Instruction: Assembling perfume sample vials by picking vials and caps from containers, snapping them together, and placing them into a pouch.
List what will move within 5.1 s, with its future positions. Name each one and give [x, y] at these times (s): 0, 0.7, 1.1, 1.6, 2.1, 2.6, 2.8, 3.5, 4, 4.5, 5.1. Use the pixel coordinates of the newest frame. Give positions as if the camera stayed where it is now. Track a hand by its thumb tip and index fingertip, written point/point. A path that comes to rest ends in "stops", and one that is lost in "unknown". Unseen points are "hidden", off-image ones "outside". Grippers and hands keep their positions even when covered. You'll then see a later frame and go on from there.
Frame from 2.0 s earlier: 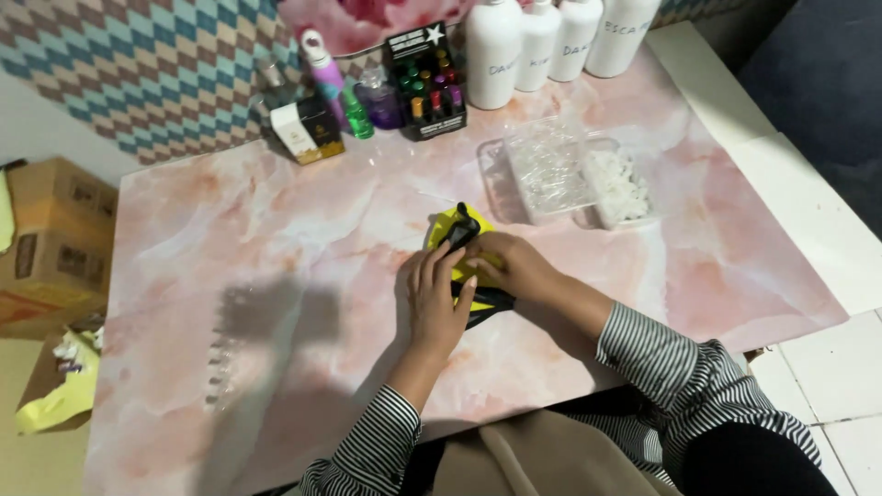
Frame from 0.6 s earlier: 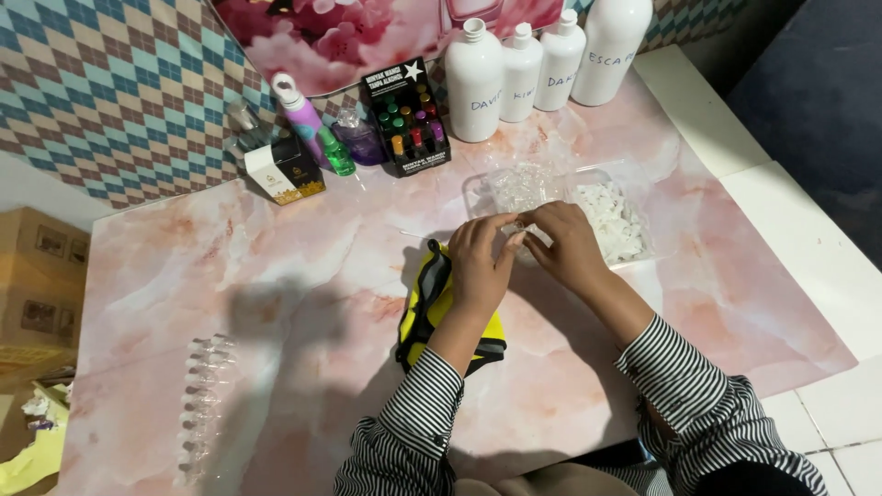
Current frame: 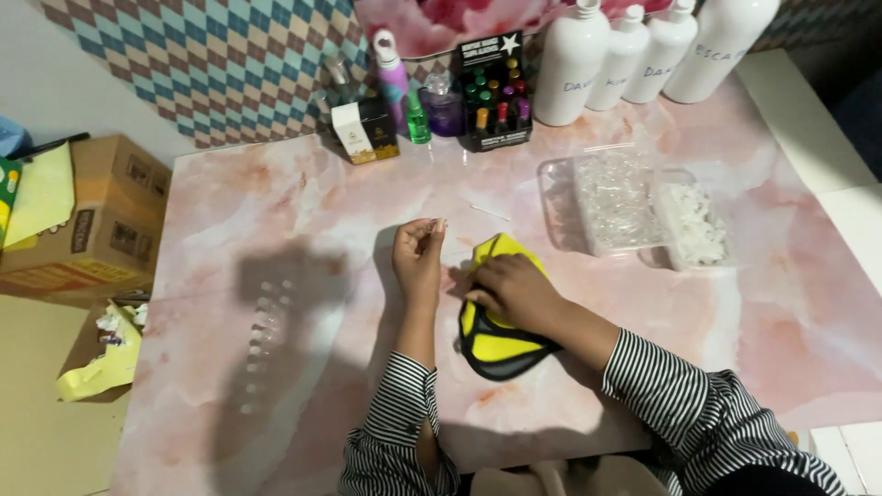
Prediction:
yellow cloth with black trim: [503, 314] [503, 322] [503, 322] [503, 322] [503, 322] [503, 322] [496, 325] [489, 323] [490, 341] [497, 332] [497, 332]
small clear sample vial: [438, 226] [448, 227] [447, 218] [450, 223] [451, 225] [448, 221] [441, 220] [441, 222] [445, 222] [457, 225] [461, 227]
white cotton swab: [491, 212] [476, 209] [488, 204] [479, 209] [468, 217] [466, 215] [461, 211] [459, 214] [464, 214] [472, 219] [475, 220]
left hand: [440, 226]/[429, 221] [448, 221]/[448, 219] [450, 222]/[445, 217] [457, 224]/[449, 218] [461, 228]/[453, 221] [452, 225]/[446, 219] [446, 223]/[441, 217] [448, 223]/[443, 218] [452, 225]/[445, 219] [463, 231]/[456, 222] [471, 236]/[462, 224]
right hand: [469, 295]/[474, 282] [494, 239]/[491, 214] [484, 214]/[497, 193] [484, 204]/[498, 191] [478, 210]/[489, 207] [478, 211]/[487, 189] [468, 277]/[489, 254] [449, 367]/[431, 329] [460, 320]/[455, 306] [486, 211]/[489, 205] [486, 210]/[493, 212]

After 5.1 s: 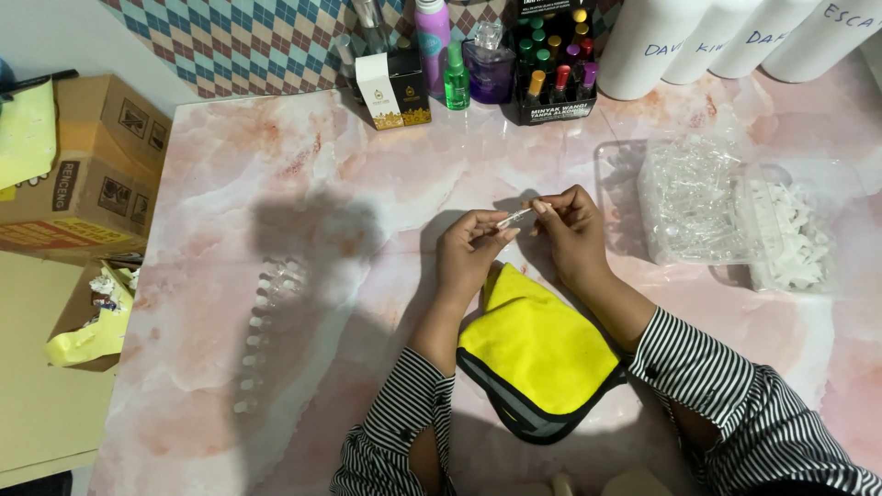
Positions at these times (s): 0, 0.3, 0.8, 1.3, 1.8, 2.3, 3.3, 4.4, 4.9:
white cotton swab: [522, 214] [524, 218] [539, 206] [527, 216] [527, 215] [531, 216] [537, 211] [539, 213] [526, 216]
left hand: [517, 233]/[507, 218] [515, 229]/[500, 211] [508, 222]/[503, 214] [497, 213]/[504, 236] [517, 236]/[510, 217] [508, 219]/[510, 223] [509, 219]/[506, 225] [508, 218]/[510, 237] [516, 230]/[504, 220]
right hand: [536, 203]/[544, 205] [539, 202]/[545, 204] [556, 191]/[563, 196] [532, 212]/[546, 207] [537, 204]/[554, 205] [536, 206]/[551, 210] [552, 194]/[560, 202] [552, 192]/[563, 202] [538, 203]/[551, 210]

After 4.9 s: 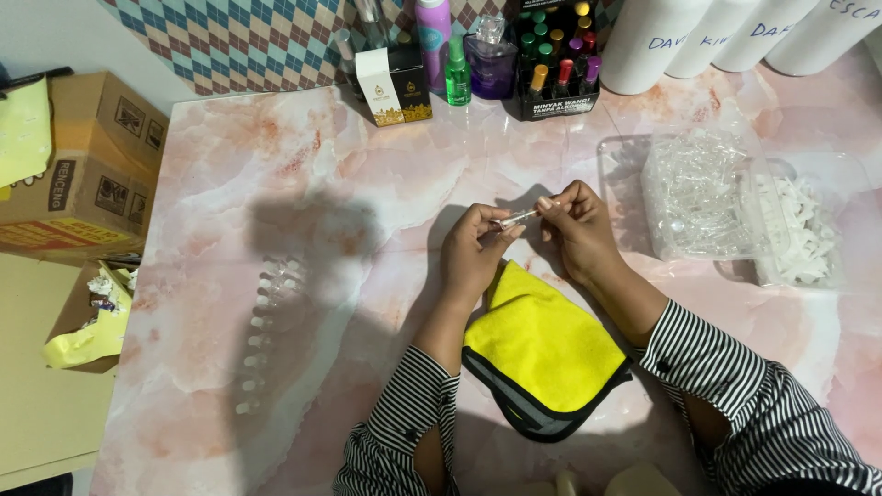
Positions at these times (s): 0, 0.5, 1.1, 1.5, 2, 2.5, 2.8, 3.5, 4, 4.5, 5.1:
left hand: [520, 228]/[507, 217] [518, 225]/[507, 213] [507, 214]/[511, 238] [515, 220]/[512, 214] [514, 220]/[509, 210] [520, 225]/[511, 213] [526, 228]/[516, 218] [520, 226]/[509, 210] [511, 216]/[513, 214] [521, 231]/[510, 211] [521, 222]/[522, 218]

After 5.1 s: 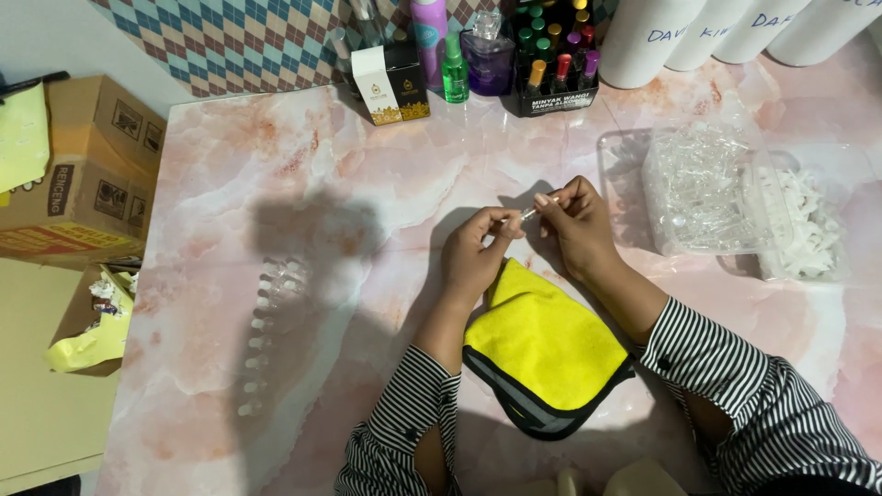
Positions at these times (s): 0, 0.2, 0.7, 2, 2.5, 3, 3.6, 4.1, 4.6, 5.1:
right hand: [538, 196]/[553, 201] [537, 197]/[550, 204] [556, 182]/[568, 193] [530, 204]/[546, 201] [542, 194]/[557, 200] [548, 189]/[564, 195] [540, 194]/[560, 201] [536, 199]/[556, 205] [530, 205]/[553, 207] [528, 205]/[550, 206]

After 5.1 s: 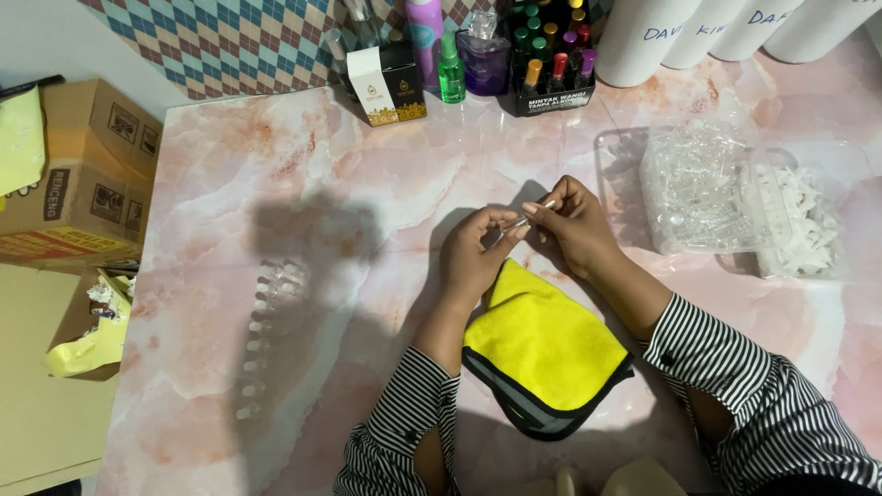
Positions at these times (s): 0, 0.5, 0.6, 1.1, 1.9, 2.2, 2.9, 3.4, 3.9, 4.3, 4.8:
left hand: [526, 230]/[516, 219] [521, 223]/[517, 223] [522, 222]/[517, 215] [525, 231]/[518, 217] [516, 220]/[516, 219] [526, 233]/[517, 220] [523, 226]/[516, 213] [528, 231]/[517, 215] [501, 209]/[502, 203] [523, 229]/[505, 207] [509, 218]/[510, 212]
right hand: [526, 204]/[547, 205] [527, 204]/[545, 207] [536, 196]/[552, 202] [540, 193]/[556, 199] [547, 187]/[563, 198] [526, 200]/[545, 207] [549, 184]/[563, 198] [528, 201]/[545, 207] [540, 191]/[555, 202] [542, 191]/[555, 202] [534, 200]/[552, 209]

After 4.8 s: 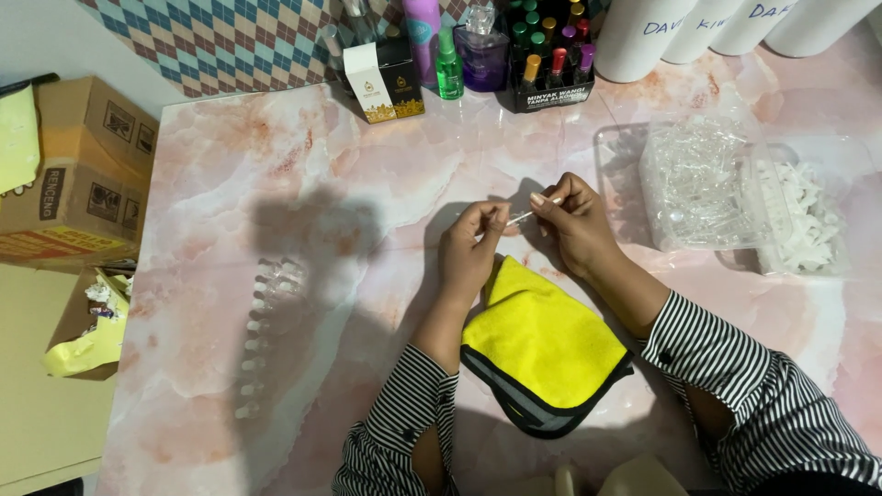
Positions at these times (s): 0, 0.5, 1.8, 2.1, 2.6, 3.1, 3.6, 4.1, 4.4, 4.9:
left hand: [508, 215]/[509, 209] [524, 228]/[504, 201] [524, 230]/[509, 209] [508, 213]/[506, 205] [491, 205]/[497, 207] [528, 234]/[516, 209] [521, 222]/[521, 219] [520, 224]/[521, 229] [522, 224]/[515, 213] [523, 226]/[514, 216]

